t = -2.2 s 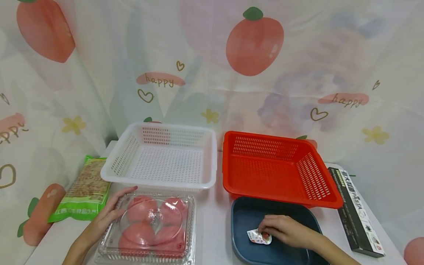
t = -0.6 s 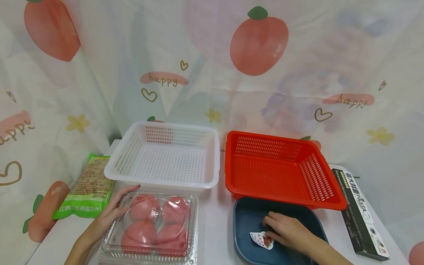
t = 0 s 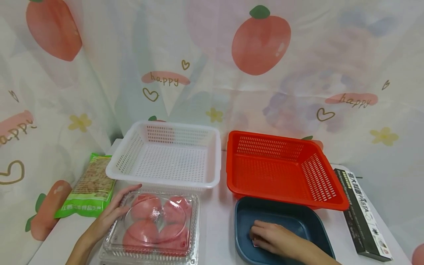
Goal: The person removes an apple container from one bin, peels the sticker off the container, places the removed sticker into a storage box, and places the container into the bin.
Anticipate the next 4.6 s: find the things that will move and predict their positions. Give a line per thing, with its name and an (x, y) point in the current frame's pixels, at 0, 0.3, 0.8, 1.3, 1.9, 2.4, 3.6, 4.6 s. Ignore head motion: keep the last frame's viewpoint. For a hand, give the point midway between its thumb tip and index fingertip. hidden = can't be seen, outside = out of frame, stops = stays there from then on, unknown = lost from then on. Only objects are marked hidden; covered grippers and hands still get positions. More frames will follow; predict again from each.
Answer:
right hand: (259, 242) (256, 247) (259, 245) (249, 219) (205, 212) (196, 205) (194, 201) (194, 202)

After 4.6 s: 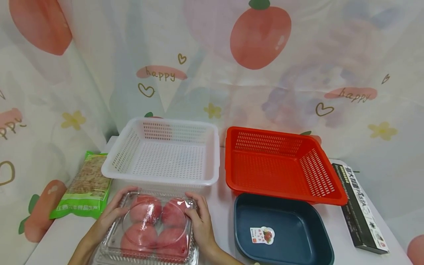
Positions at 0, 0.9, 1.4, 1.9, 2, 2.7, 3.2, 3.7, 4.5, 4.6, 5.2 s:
clear plastic container of apples: (153, 228) (161, 231) (166, 232) (174, 236) (175, 235) (179, 217) (179, 202) (179, 192) (179, 163) (179, 159) (175, 145)
left hand: (141, 195) (147, 198) (151, 198) (154, 199) (154, 200) (154, 179) (159, 165) (162, 157) (162, 135) (163, 131) (162, 119)
right hand: (193, 200) (203, 202) (210, 201) (217, 200) (218, 199) (223, 176) (223, 164) (219, 160) (215, 132) (215, 130) (211, 122)

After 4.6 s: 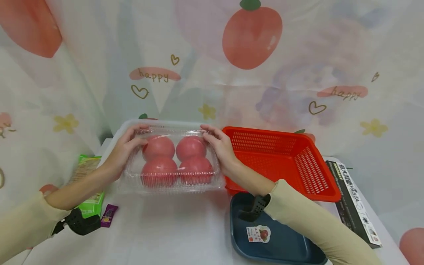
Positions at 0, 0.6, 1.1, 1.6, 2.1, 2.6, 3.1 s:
clear plastic container of apples: (174, 160) (170, 146) (166, 145) (163, 148) (161, 151) stops
left hand: (157, 132) (156, 121) (156, 121) (155, 126) (154, 130) stops
right hand: (210, 130) (206, 123) (200, 126) (194, 131) (192, 133) stops

